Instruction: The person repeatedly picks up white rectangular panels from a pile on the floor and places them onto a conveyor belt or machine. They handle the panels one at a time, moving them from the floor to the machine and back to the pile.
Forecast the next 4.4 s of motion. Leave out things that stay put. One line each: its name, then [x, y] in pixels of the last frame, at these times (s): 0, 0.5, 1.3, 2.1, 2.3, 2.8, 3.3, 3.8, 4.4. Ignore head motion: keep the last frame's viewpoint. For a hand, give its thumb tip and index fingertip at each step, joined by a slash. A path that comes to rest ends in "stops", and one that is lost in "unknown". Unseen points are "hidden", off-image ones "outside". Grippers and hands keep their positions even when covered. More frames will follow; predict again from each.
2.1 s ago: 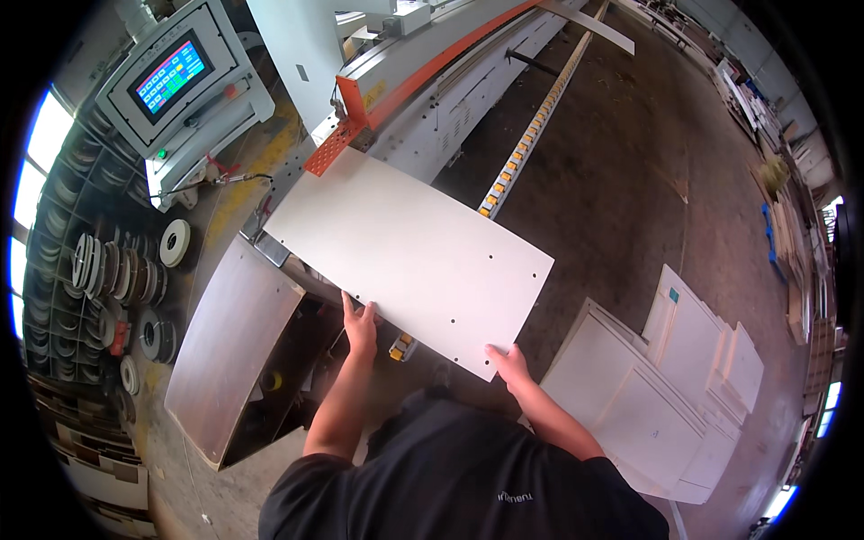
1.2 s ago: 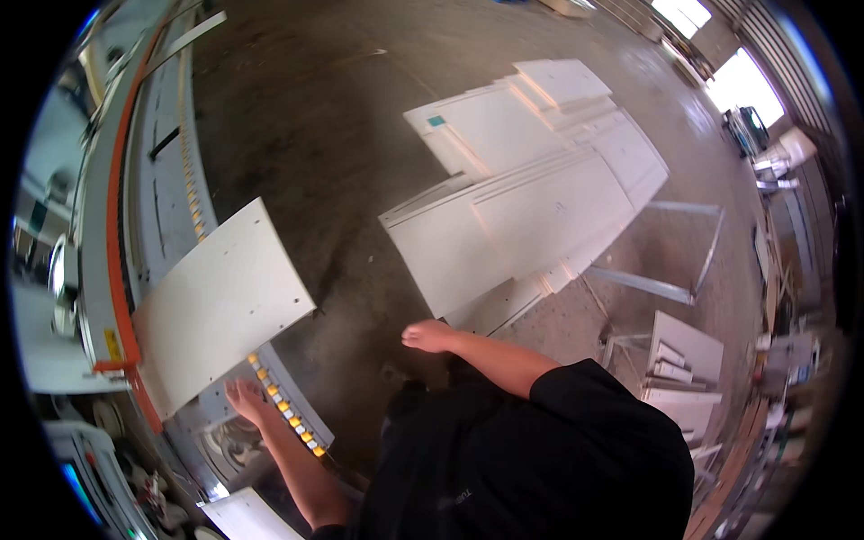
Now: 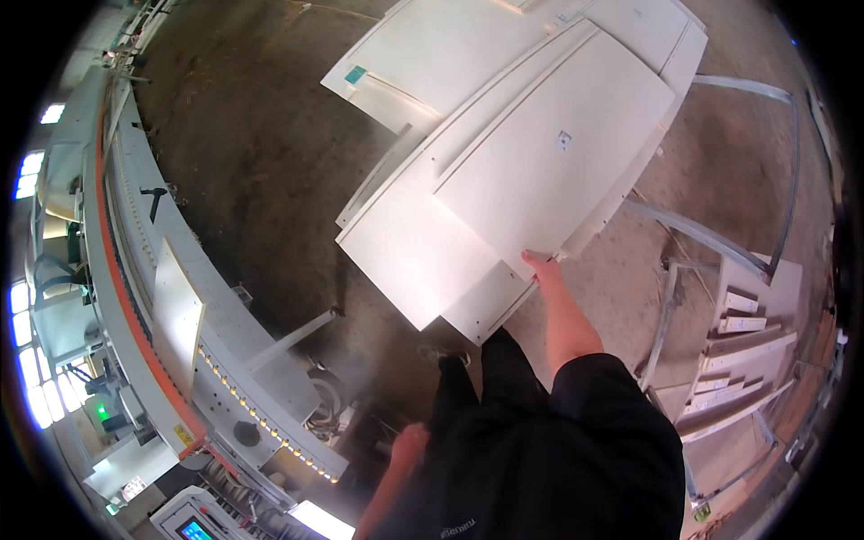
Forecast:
narrow white drilled panel: [556, 148] [611, 182] [493, 321] [302, 422] [286, 466] [263, 509] [242, 493] [201, 474] [109, 435]
long white panel: [421, 243] [421, 243] [421, 243] [421, 243] [421, 243] [421, 243] [421, 243] [421, 243] [476, 192]
left hand: [424, 436]/[423, 427] [426, 385]/[426, 375] [488, 312]/[486, 309] [360, 428]/[366, 414] [352, 456]/[363, 451] [327, 475]/[324, 483] [306, 464]/[305, 470] [274, 437]/[273, 441] [369, 447]/[372, 449]
right hand: [525, 256]/[533, 255] [587, 304]/[595, 295] [581, 408]/[597, 389] [462, 298]/[475, 296] [399, 343]/[413, 336] [379, 417]/[391, 392] [350, 406]/[357, 393] [304, 366]/[312, 352] [427, 325]/[432, 329]

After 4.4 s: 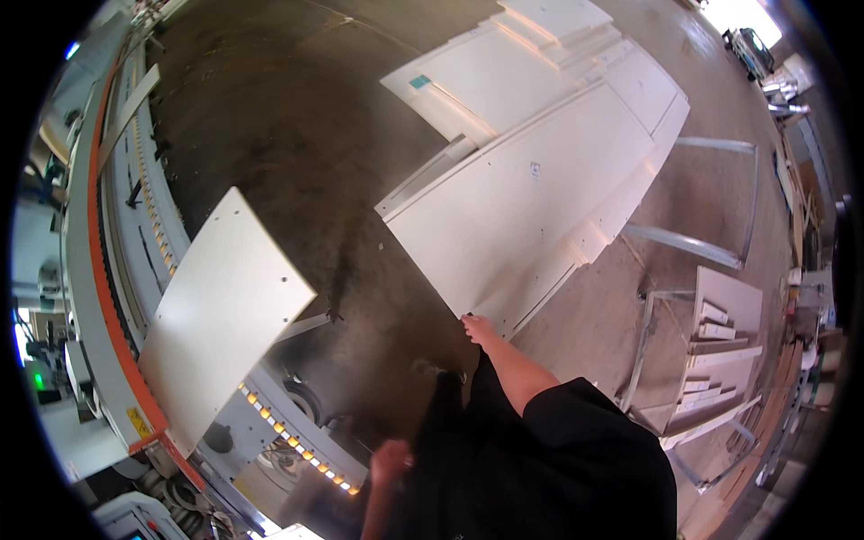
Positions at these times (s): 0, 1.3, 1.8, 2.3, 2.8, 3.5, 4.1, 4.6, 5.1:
long white panel: [527, 196] [791, 207] [716, 209] [728, 248] [612, 289] [350, 456] outside [248, 539] [228, 505]
left hand: [400, 446]/[402, 450] [537, 351]/[542, 314] [541, 342]/[531, 328] [488, 358]/[492, 351] [364, 436]/[371, 431] [314, 500]/[335, 499] [306, 484]/[284, 484] [285, 488]/[267, 487] [268, 477]/[252, 474]
right hand: [461, 319]/[463, 325] [575, 326]/[574, 332] [610, 313]/[613, 324] [559, 333]/[544, 342] [533, 279]/[523, 286] [548, 253]/[532, 252] [474, 333]/[468, 340] [472, 328]/[471, 334] [452, 316]/[455, 323]

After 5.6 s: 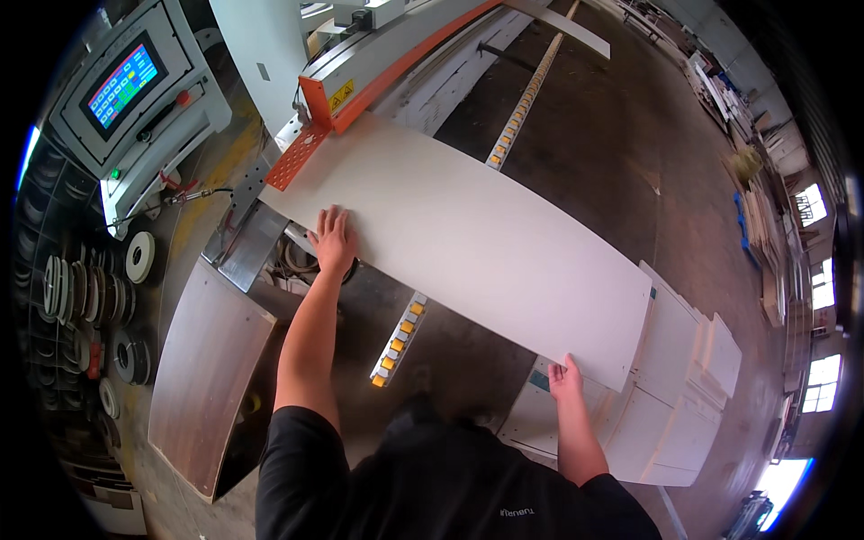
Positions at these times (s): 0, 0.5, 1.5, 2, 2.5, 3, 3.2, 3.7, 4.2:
long white panel: [466, 243] [589, 49] stops
air blow gun with long nozzle: [178, 197] [178, 197] [159, 206] [355, 172] [550, 358] [566, 387] [545, 408] [487, 353] [397, 407]
left hand: [352, 233]/[347, 215] [386, 322]/[384, 311] [164, 211]/[163, 208] [332, 191]/[319, 177] [529, 362]/[534, 347] [547, 395]/[553, 382] [530, 417]/[535, 404] [470, 370]/[468, 352] [378, 417]/[384, 398]
right hand: [569, 354]/[564, 354] [516, 410]/[515, 412] [482, 399]/[484, 399] [486, 438]/[485, 437] [464, 490]/[457, 481] [471, 494]/[462, 488] [478, 496]/[471, 488] [482, 469]/[478, 467] [537, 419]/[521, 423]

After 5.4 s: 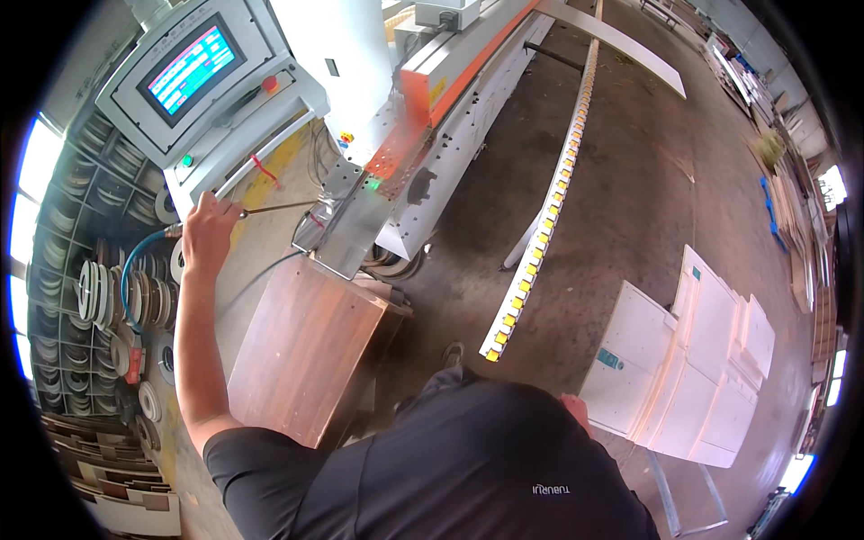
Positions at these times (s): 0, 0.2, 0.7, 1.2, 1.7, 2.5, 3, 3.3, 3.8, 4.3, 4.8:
air blow gun with long nozzle: [246, 212] [244, 216] [245, 183] [264, 184] hidden hidden hidden hidden hidden hidden hidden
left hand: [229, 220]/[238, 206] [256, 224]/[249, 213] [264, 182]/[259, 185] [280, 187]/[273, 168] [529, 288]/[531, 283] [547, 399]/[544, 398] [654, 411]/[649, 408] [631, 412]/[627, 411] [661, 455]/[656, 450] [680, 430]/[676, 429] [699, 417]/[695, 418]
right hand: [560, 396]/[559, 401] [561, 375]/[558, 381] [568, 390]/[565, 396] [558, 455]/[553, 457] [546, 453]/[540, 455] [585, 483]/[576, 483] [651, 472]/[644, 473] [680, 449]/[672, 457] [687, 448]/[677, 465] [688, 457]/[677, 458] [689, 447]/[680, 446]

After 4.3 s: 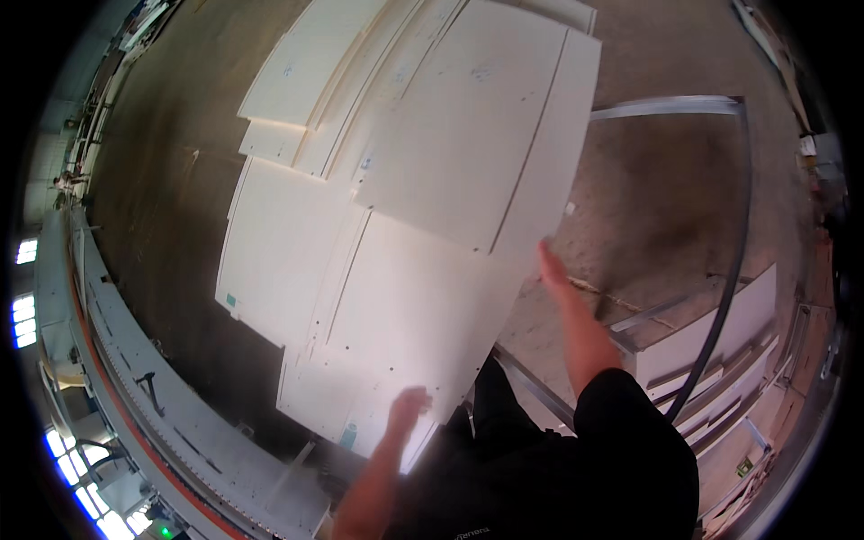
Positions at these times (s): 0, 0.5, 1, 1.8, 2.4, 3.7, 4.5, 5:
wide white grooved panel: [479, 135] [451, 200] [392, 385] [372, 526] [322, 539] outside [273, 538] [163, 444]
left hand: [420, 397]/[424, 390] [406, 342]/[411, 345] [368, 509]/[373, 497] outside outside outside outside outside
right hand: [536, 244]/[533, 260] [485, 320]/[478, 338] [540, 292]/[525, 296] [426, 464]/[412, 456] [330, 499]/[324, 493] [353, 535]/[358, 532] [316, 524]/[320, 516] [413, 511]/[421, 509]

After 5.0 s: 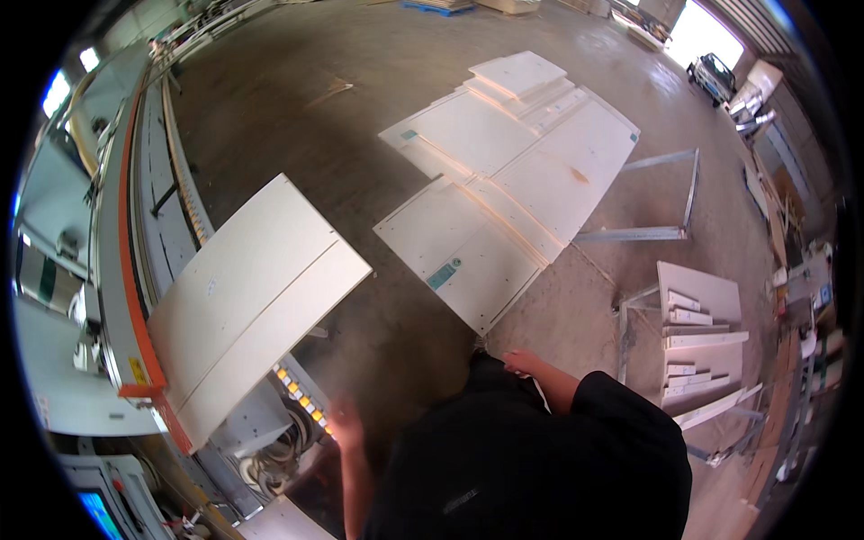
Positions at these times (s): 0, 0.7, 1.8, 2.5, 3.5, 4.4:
air blow gun with long nozzle: [188, 526] [188, 526] [188, 526] [188, 526] [188, 526] [190, 503]
white panel with sawdust patch: [567, 169] [562, 176] [560, 172] [517, 215] [371, 352] [373, 351]
left hand: [349, 399]/[347, 393] [464, 370]/[458, 368] [500, 260]/[496, 264] [449, 296]/[451, 302] [261, 471]/[258, 465] [195, 505]/[188, 502]
right hand: [502, 353]/[504, 363] [554, 256]/[560, 268] [552, 249]/[561, 260] [543, 276]/[543, 286] [420, 418]/[422, 419] [426, 413]/[429, 416]

